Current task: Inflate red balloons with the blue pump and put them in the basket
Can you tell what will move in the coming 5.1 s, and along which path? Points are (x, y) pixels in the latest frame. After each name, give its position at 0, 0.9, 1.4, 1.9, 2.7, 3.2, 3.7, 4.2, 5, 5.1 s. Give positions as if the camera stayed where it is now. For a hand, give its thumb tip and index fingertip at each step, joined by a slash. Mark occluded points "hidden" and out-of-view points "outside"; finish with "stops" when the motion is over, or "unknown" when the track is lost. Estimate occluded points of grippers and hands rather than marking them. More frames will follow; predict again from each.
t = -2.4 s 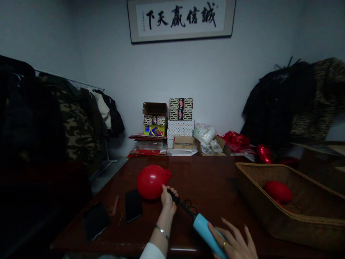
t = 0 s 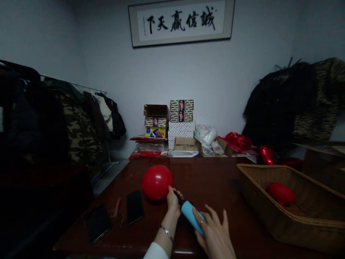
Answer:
red balloon: (157, 183) (156, 182) (156, 183) (158, 183) (156, 184) (164, 184) (170, 178) (187, 184) (164, 203) (164, 205)
blue hand pump: (194, 219) (200, 227) (203, 231) (194, 225) (218, 230) (219, 204) (223, 208) stops
left hand: (170, 184)/(174, 191) (169, 183)/(173, 188) (169, 185)/(173, 192) (171, 189)/(175, 196) (173, 193)/(174, 198) (171, 200)/(172, 210) (172, 193)/(173, 203) (168, 191)/(162, 193) (170, 186)/(173, 183) (171, 187)/(174, 187)

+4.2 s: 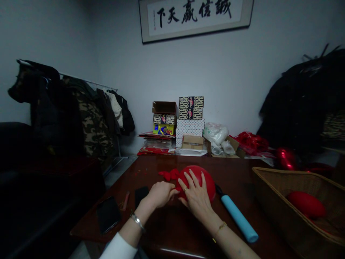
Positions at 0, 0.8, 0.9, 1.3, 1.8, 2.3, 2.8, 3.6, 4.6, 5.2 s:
red balloon: (197, 185) (173, 203) (173, 205) (175, 204) (175, 203) (176, 203) (174, 205) (178, 204) stops
small rubber band: hidden hidden hidden hidden (198, 206) (197, 193) (183, 183) (187, 183) (187, 187) (189, 186)
left hand: (177, 191)/(171, 192) (179, 186)/(182, 183) (181, 187)/(183, 187) (180, 187)/(181, 189) (179, 187)/(180, 187) (180, 188)/(181, 187) (179, 188)/(183, 185) (184, 188)/(188, 185) (183, 188)/(185, 189) (185, 189)/(187, 189)
right hand: (181, 196)/(179, 180) (178, 199)/(180, 172) (179, 202)/(181, 173) (199, 194)/(199, 188) (198, 207)/(196, 207) (198, 191)/(198, 186) (186, 186)/(184, 186) (190, 185)/(189, 182) (202, 195)/(203, 195) (193, 188)/(189, 188)

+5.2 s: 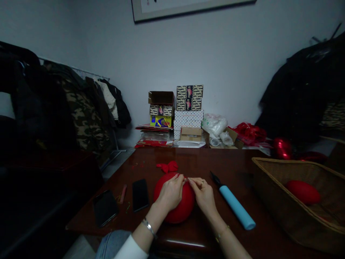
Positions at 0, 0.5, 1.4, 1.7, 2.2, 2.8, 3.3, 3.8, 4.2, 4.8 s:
red balloon: (176, 199) (174, 199) (175, 201) (175, 201) (174, 202) (173, 193) (172, 199) (174, 203) (175, 204) (175, 207)
left hand: (183, 182)/(185, 182) (182, 182)/(184, 183) (183, 188)/(187, 187) (179, 185)/(184, 184) (176, 183)/(178, 184) (176, 186)/(174, 185) (173, 195)/(175, 191) (175, 198)/(175, 195) (172, 190)/(171, 190) (162, 185)/(170, 179)
right hand: (190, 181)/(187, 180) (193, 179)/(188, 179) (190, 175)/(190, 167) (186, 179)/(189, 166) (172, 192)/(172, 177) (173, 188)/(169, 189) (170, 192)/(168, 194) (171, 199)/(171, 204) (175, 199)/(172, 200) (180, 192)/(176, 189)

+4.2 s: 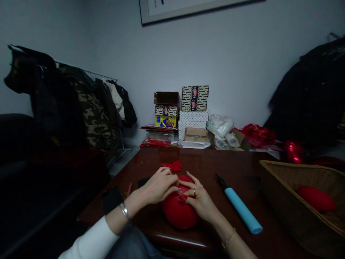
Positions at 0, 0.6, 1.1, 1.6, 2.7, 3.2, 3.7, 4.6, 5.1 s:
red balloon: (181, 202) (181, 206) (181, 201) (185, 203) (187, 208) (183, 209) (182, 208) (180, 211) (179, 211)
left hand: (179, 189)/(177, 189) (168, 183)/(176, 178) (186, 192)/(187, 189) (183, 192)/(193, 189) (180, 187)/(184, 182) (180, 184)/(183, 179) (179, 199)/(178, 194) (181, 205)/(179, 203) (177, 194)/(176, 194)
right hand: (181, 198)/(178, 199) (186, 191)/(182, 189) (182, 192)/(179, 184) (187, 186)/(181, 186) (188, 178)/(188, 169) (178, 190)/(177, 191) (174, 196)/(177, 198) (172, 204)/(172, 202) (174, 206)/(176, 205)

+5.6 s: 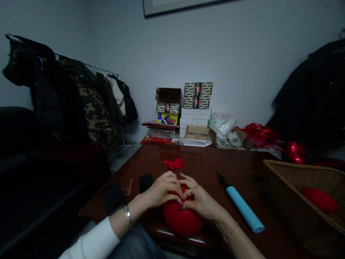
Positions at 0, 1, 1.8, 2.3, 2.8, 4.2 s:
left hand: (183, 204)/(183, 200) (185, 203)/(184, 201) (184, 195)/(182, 197) (181, 193)/(189, 196) (189, 193)/(189, 180) (185, 186)/(186, 183)
right hand: (179, 209)/(181, 206) (182, 211)/(184, 208) (183, 212)/(183, 208) (190, 190)/(187, 189) (191, 189)/(185, 184) (187, 191)/(187, 190)

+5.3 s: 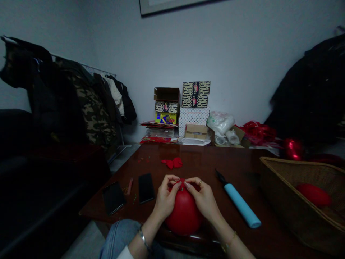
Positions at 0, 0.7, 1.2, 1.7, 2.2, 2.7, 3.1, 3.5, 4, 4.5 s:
red balloon: (184, 208) (184, 208) (184, 208) (184, 207) (187, 209) (193, 209) (200, 191) (212, 181) (228, 177) (266, 172)
left hand: (178, 183)/(178, 180) (179, 183)/(178, 180) (178, 183)/(177, 180) (179, 183)/(178, 179) (181, 181)/(179, 178) (187, 181)/(184, 178) (204, 197)/(197, 171) (212, 203)/(203, 165) (224, 195)/(220, 162) (253, 188)/(256, 156)
right hand: (188, 183)/(185, 182) (188, 187)/(182, 188) (188, 189)/(183, 188) (186, 187)/(181, 189) (194, 186)/(188, 185) (193, 192)/(191, 183) (205, 185)/(200, 180) (216, 187)/(211, 181) (237, 188)/(230, 180) (278, 185)/(268, 176)

